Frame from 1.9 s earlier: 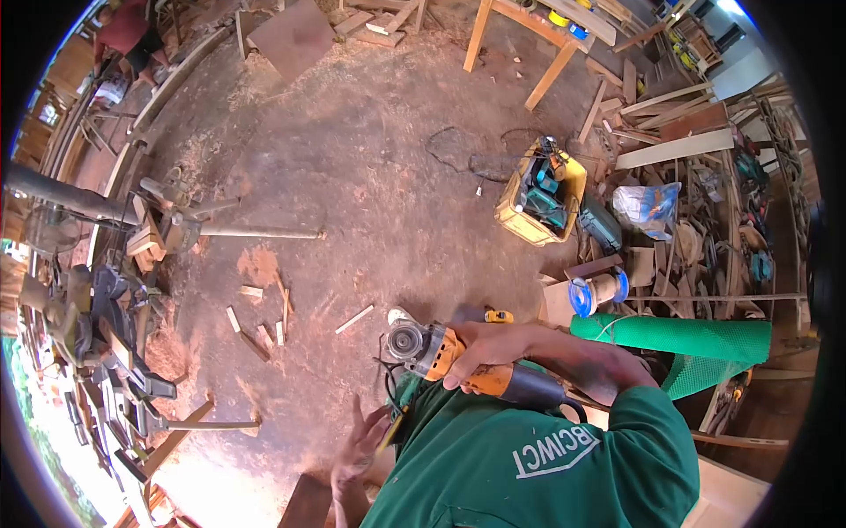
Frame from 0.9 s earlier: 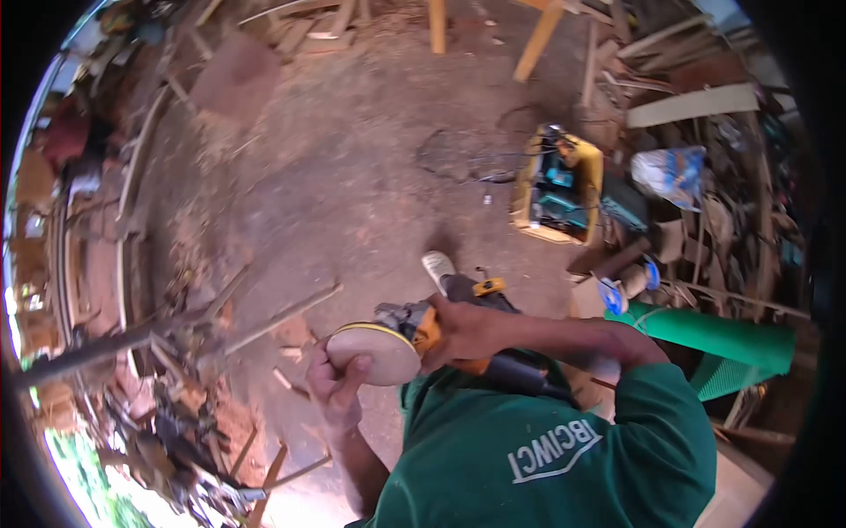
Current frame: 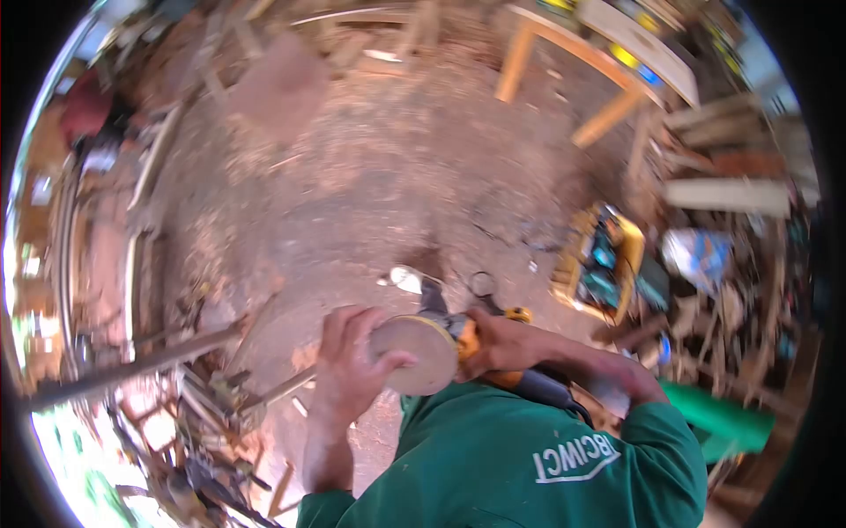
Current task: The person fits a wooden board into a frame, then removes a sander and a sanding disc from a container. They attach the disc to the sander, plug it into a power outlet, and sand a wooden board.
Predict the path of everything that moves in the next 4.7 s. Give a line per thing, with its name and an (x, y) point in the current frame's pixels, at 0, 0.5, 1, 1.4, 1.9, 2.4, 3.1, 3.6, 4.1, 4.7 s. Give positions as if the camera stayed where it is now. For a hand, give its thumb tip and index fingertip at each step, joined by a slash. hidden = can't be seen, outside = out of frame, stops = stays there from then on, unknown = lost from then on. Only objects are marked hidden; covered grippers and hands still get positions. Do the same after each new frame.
orange and black angle grinder: (496, 370) (366, 298) (215, 258) (159, 220) (136, 208) (106, 203) (100, 197) (107, 192) (112, 200) (110, 180)
round yellow-rimmed sanding disc: (414, 354) (245, 338) (180, 305) (119, 250) (107, 235) (97, 234) (87, 233) (94, 237) (96, 244) (91, 210)
left hand: (407, 355)/(386, 311) (259, 360)/(238, 313) (196, 284)/(174, 264) (126, 245)/(111, 250) (111, 240)/(103, 216) (87, 211)/(81, 207) (89, 211)/(81, 218) (96, 210)/(86, 213) (105, 228)/(89, 235) (95, 223)/(86, 220)
right hand: (464, 378)/(468, 326) (334, 326)/(321, 275) (208, 285)/(207, 283) (149, 244)/(158, 241) (130, 228)/(140, 222) (113, 216)/(104, 215) (97, 208)/(104, 218) (106, 213)/(114, 226) (110, 218)/(119, 227) (103, 198)/(111, 205)

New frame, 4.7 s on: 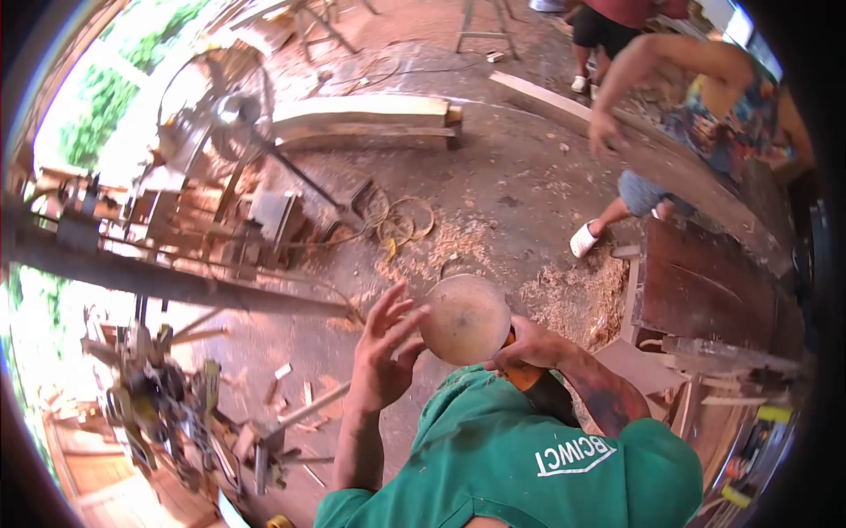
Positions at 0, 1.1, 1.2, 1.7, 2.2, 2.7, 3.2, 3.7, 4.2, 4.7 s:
orange and black angle grinder: (526, 376) (387, 289) (370, 281) (380, 183) (411, 80) (439, 38) (421, 27) (365, 50) (305, 67) (294, 65)
round yellow-rimmed sanding disc: (464, 319) (337, 281) (339, 277) (305, 196) (388, 47) (405, 26) (374, 13) (313, 54) (280, 86) (288, 73)
left hand: (429, 351)/(436, 316) (334, 269)/(342, 243) (338, 256)/(340, 242) (295, 206)/(306, 187) (384, 43)/(388, 48) (403, 25)/(412, 17) (375, 16)/(359, 9) (329, 32)/(316, 38) (297, 68)/(275, 78) (299, 60)/(281, 73)
right hand: (489, 370)/(479, 329) (364, 294)/(369, 267) (351, 278)/(358, 249) (366, 177)/(376, 169) (398, 76)/(411, 76) (425, 37)/(431, 40) (405, 24)/(398, 31) (352, 58)/(344, 69) (304, 75)/(297, 103) (301, 65)/(300, 94)

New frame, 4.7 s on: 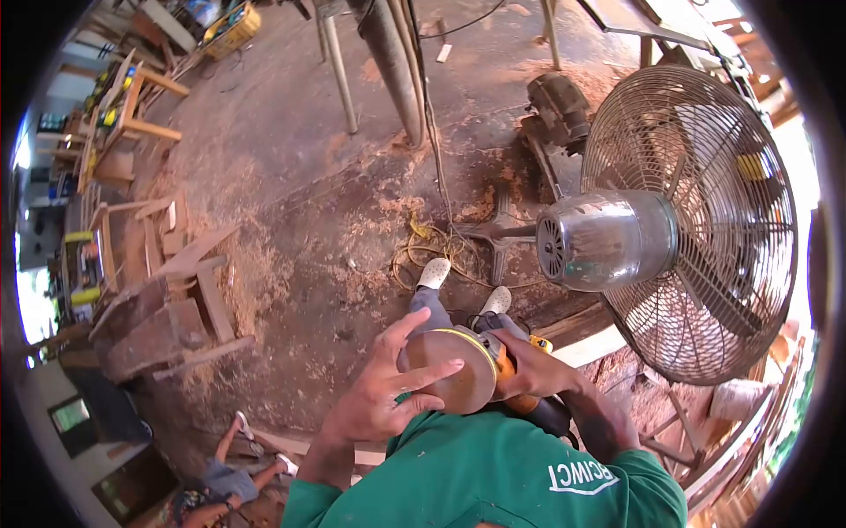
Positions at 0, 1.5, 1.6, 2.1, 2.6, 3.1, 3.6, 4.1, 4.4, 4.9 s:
orange and black angle grinder: (521, 396) (392, 374) (356, 395) (431, 407) (358, 361) (324, 346) (349, 345) (333, 352) (350, 336) (340, 329)
round yellow-rimmed sanding disc: (447, 370) (319, 301) (297, 310) (409, 337) (345, 288) (316, 273) (340, 275) (322, 282) (349, 264) (334, 255)
left hand: (445, 406)/(456, 365) (287, 316)/(310, 285) (268, 327)/(298, 293) (385, 340)/(404, 320) (325, 286)/(345, 272) (296, 269)/(316, 256) (318, 277)/(336, 265) (307, 282)/(326, 272) (329, 266)/(346, 260) (316, 256)/(336, 247)
right hand: (490, 399)/(481, 338) (358, 356)/(361, 335) (331, 368)/(329, 347) (473, 366)/(472, 354) outside unknown

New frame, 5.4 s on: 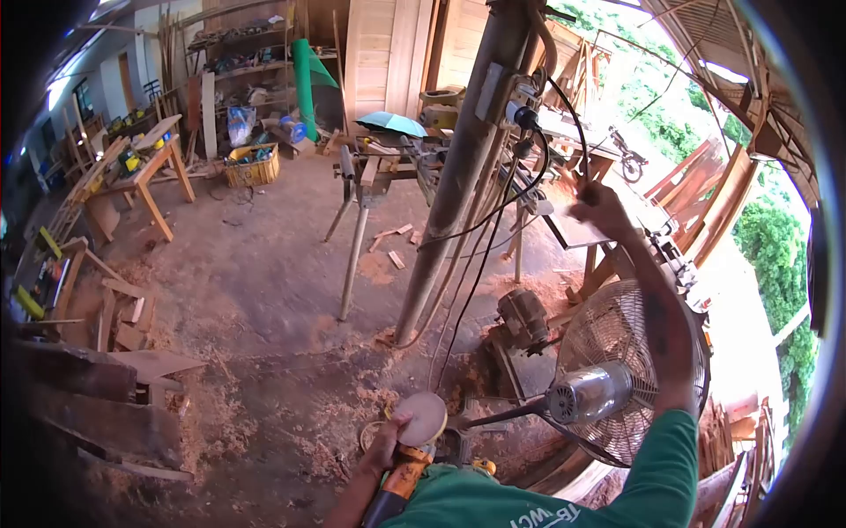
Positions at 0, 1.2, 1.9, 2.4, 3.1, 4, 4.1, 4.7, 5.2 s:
orange and black angle grinder: (400, 480) (364, 493) (369, 469) (370, 479) (394, 502) outside outside outside outside
round yellow-rimmed sanding disc: (419, 418) (357, 436) (381, 413) (374, 421) (411, 444) (560, 503) outside outside outside
black power plug with cord: (587, 194) (540, 146) (534, 138) (523, 143) hidden hidden hidden hidden hidden
left hand: (402, 413)/(415, 410) (342, 434)/(354, 430) (365, 409)/(375, 408) (361, 416)/(374, 414) (397, 442)/(410, 441) (565, 491)/(565, 504) (577, 517)/(570, 525) outside outside
right hand: (571, 207)/(578, 202) (525, 133)/(537, 136) (518, 124)/(531, 128) (484, 168)/(499, 165) (526, 134)/(530, 134) outside/(534, 511) outside outside outside

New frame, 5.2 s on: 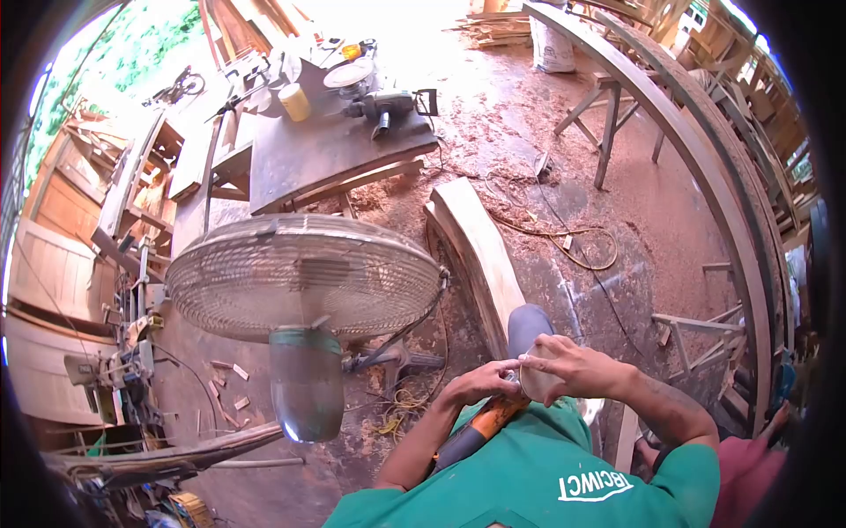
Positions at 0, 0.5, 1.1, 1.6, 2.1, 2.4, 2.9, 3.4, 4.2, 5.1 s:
orange and black angle grinder: (486, 422) (566, 331) (623, 231) (592, 177) (549, 111) (533, 94) (514, 68) (503, 61) stops
round yellow-rimmed sanding disc: (538, 374) (609, 290) (662, 212) (622, 136) (561, 81) (540, 75) (505, 40) (486, 39) stops
left hand: (518, 392)/(533, 367) (592, 304)/(596, 287) (651, 218)/(652, 211) (613, 159)/(612, 144) (558, 94)/(549, 86) (530, 76)/(516, 71) (505, 52)/(490, 51) (491, 46)/(471, 47) stops
right hand: (549, 403)/(524, 361) (610, 286)/(616, 274) (665, 212)/(659, 194) (625, 129)/(617, 118) (573, 85)/(554, 67) (540, 72)/(539, 72) (508, 40)/(492, 33) (485, 35)/(473, 31) (492, 43)/(475, 43) (485, 38)/(468, 30)

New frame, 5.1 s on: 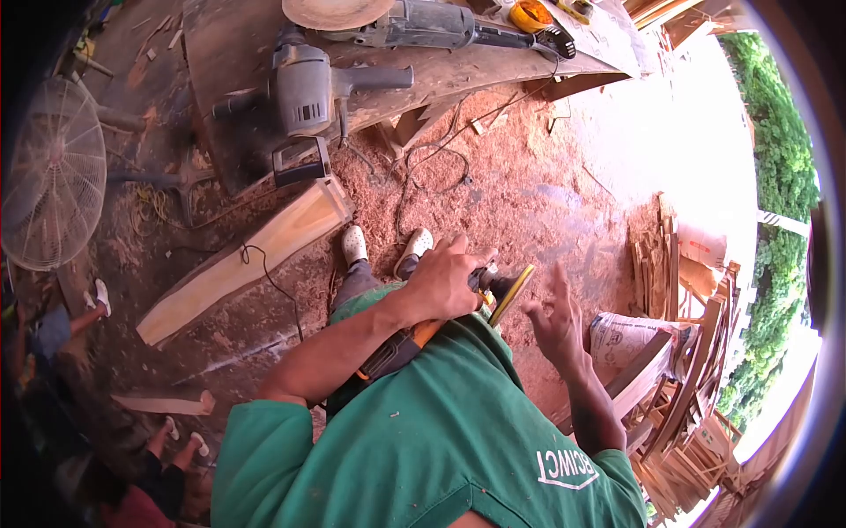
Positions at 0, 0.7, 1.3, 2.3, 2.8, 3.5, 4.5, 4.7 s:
orange and black angle grinder: (418, 335) (421, 342) (406, 333) (401, 227) (731, 261) (651, 304) (731, 103) (707, 46)
round yellow-rimmed sanding disc: (512, 294) (509, 316) (489, 301) (480, 140) (788, 247) (699, 314) (759, 104) (731, 36)
left hand: (481, 302)/(491, 251) (482, 314)/(496, 270) (470, 302)/(472, 247) (412, 318)/(384, 270) (268, 340)/(266, 332) (691, 224)/(689, 250) (695, 48)/(702, 68) (656, 56)/(656, 70)
right hand: (522, 302)/(561, 262) (506, 327)/(520, 288) (501, 247)/(501, 272) (416, 291)/(383, 239) (741, 250)/(732, 238) (676, 302)/(667, 288) (741, 93)/(732, 89) (709, 43)/(699, 35)

